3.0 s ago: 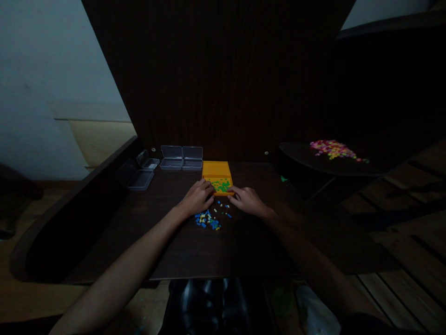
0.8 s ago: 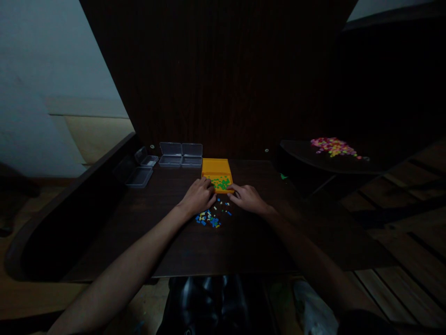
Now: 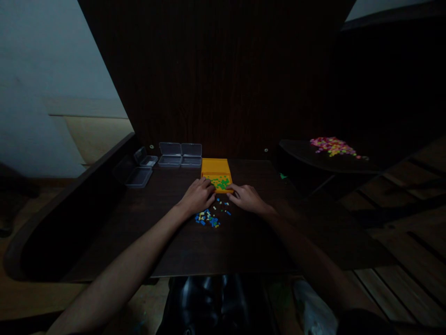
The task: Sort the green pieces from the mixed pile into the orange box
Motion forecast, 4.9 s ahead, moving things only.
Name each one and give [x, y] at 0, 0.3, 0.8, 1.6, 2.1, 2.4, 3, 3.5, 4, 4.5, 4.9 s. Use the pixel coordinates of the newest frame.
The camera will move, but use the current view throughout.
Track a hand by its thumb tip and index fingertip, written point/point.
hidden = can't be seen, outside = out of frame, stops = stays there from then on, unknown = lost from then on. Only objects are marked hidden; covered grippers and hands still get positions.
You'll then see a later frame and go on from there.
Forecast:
left hand: [215, 194]/[214, 193] [218, 193]/[217, 192] [215, 204]/[202, 203] [214, 200]/[210, 198] [215, 200]/[209, 199] [215, 200]/[211, 197] [216, 200]/[212, 196] [214, 198]/[211, 197] [210, 196]/[210, 198] [208, 193]/[207, 194] [197, 183]/[197, 183]

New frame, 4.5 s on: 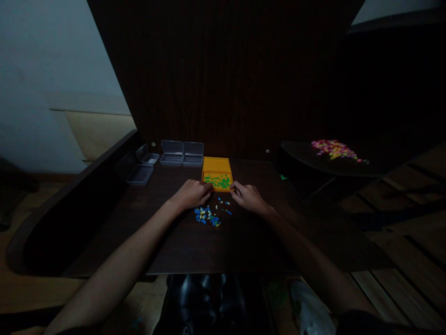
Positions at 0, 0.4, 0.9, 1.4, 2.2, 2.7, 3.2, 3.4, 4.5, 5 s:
small green piece: hidden hidden hidden [215, 215] [217, 207] [230, 186] hidden hidden hidden hidden
left hand: [209, 192]/[208, 193] [198, 182]/[198, 182] [205, 196]/[200, 200] [208, 209]/[211, 210] [209, 219]/[213, 221] [209, 217]/[212, 220] [210, 216]/[210, 219] [210, 216]/[210, 218] [220, 197]/[216, 196] [225, 201]/[222, 195]
right hand: [232, 193]/[230, 189] [230, 196]/[228, 194] [226, 198]/[222, 195] [217, 219]/[215, 216] [220, 207]/[220, 207] [230, 189]/[230, 191] [229, 190]/[229, 192] [229, 190]/[229, 192] [226, 194]/[225, 195] [226, 197]/[225, 196]

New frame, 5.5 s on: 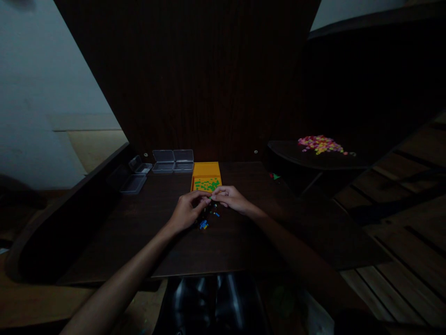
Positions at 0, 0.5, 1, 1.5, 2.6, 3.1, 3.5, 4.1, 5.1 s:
left hand: [211, 201]/[213, 197] [208, 180]/[211, 180] [200, 183]/[202, 183] [200, 185]/[201, 186] [200, 185]/[201, 185] [193, 183]/[202, 184] [199, 185]/[203, 184] [200, 187]/[203, 187] [203, 183]/[203, 185]
right hand: [210, 198]/[212, 199] [213, 191]/[215, 193] [216, 187]/[219, 189] [217, 183]/[219, 185] [215, 181]/[214, 181] [217, 179]/[215, 180] [219, 179]/[214, 180] [218, 180]/[213, 181] [214, 180]/[215, 180]

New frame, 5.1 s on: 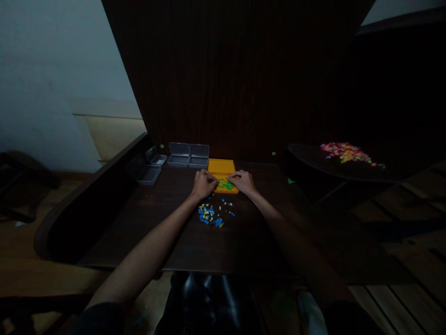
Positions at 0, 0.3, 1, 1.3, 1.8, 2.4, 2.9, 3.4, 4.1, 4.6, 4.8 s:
left hand: [217, 181]/[217, 182] [217, 182]/[217, 183] [216, 181]/[216, 183] [217, 181]/[216, 182] [216, 179]/[216, 182] [205, 171]/[207, 176] [201, 208]/[208, 201] [197, 225]/[207, 212] [202, 231]/[209, 219] [202, 231]/[209, 215] [202, 230]/[206, 213]
right hand: [228, 178]/[228, 179] [229, 178]/[228, 177] [232, 178]/[230, 179] [228, 208]/[224, 208] [225, 207]/[222, 207] [237, 182]/[234, 182] [243, 180]/[239, 181] [241, 182]/[238, 183] [233, 196]/[230, 199] stops

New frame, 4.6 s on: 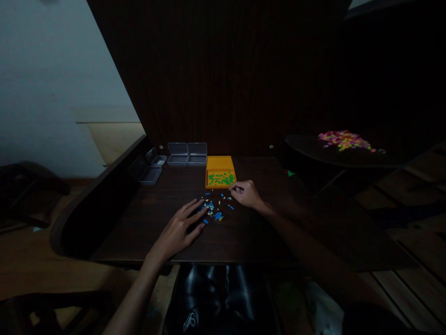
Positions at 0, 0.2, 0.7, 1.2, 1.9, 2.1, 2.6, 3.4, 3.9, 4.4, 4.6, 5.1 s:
orange plastic box: [221, 172] [221, 172] [221, 172] [221, 172] [221, 172] [221, 172] [221, 171] [231, 170] [235, 170] stops
clear hinged plastic box: [197, 154] [197, 154] [197, 154] [197, 154] [197, 154] [197, 154] [197, 154] [197, 154] [197, 159] [204, 166] stops
left hand: [203, 225]/[209, 209] [204, 224]/[207, 208] [205, 223]/[205, 201] [202, 220]/[201, 201] [202, 221]/[202, 202] [201, 220]/[201, 202] [193, 189]/[183, 170] [198, 174]/[197, 166] [198, 177]/[202, 169] [201, 179]/[204, 174] [202, 181]/[206, 177] [202, 178]/[200, 171]
right hand: [232, 190]/[229, 193] [232, 190]/[229, 193] [235, 183]/[232, 186] [231, 194]/[229, 195] [229, 189]/[227, 191] [235, 182]/[232, 182] [232, 185]/[235, 185] [240, 182]/[248, 186] [245, 182]/[254, 186] [234, 199]/[233, 199] [234, 199]/[233, 198] [237, 203]/[235, 200]

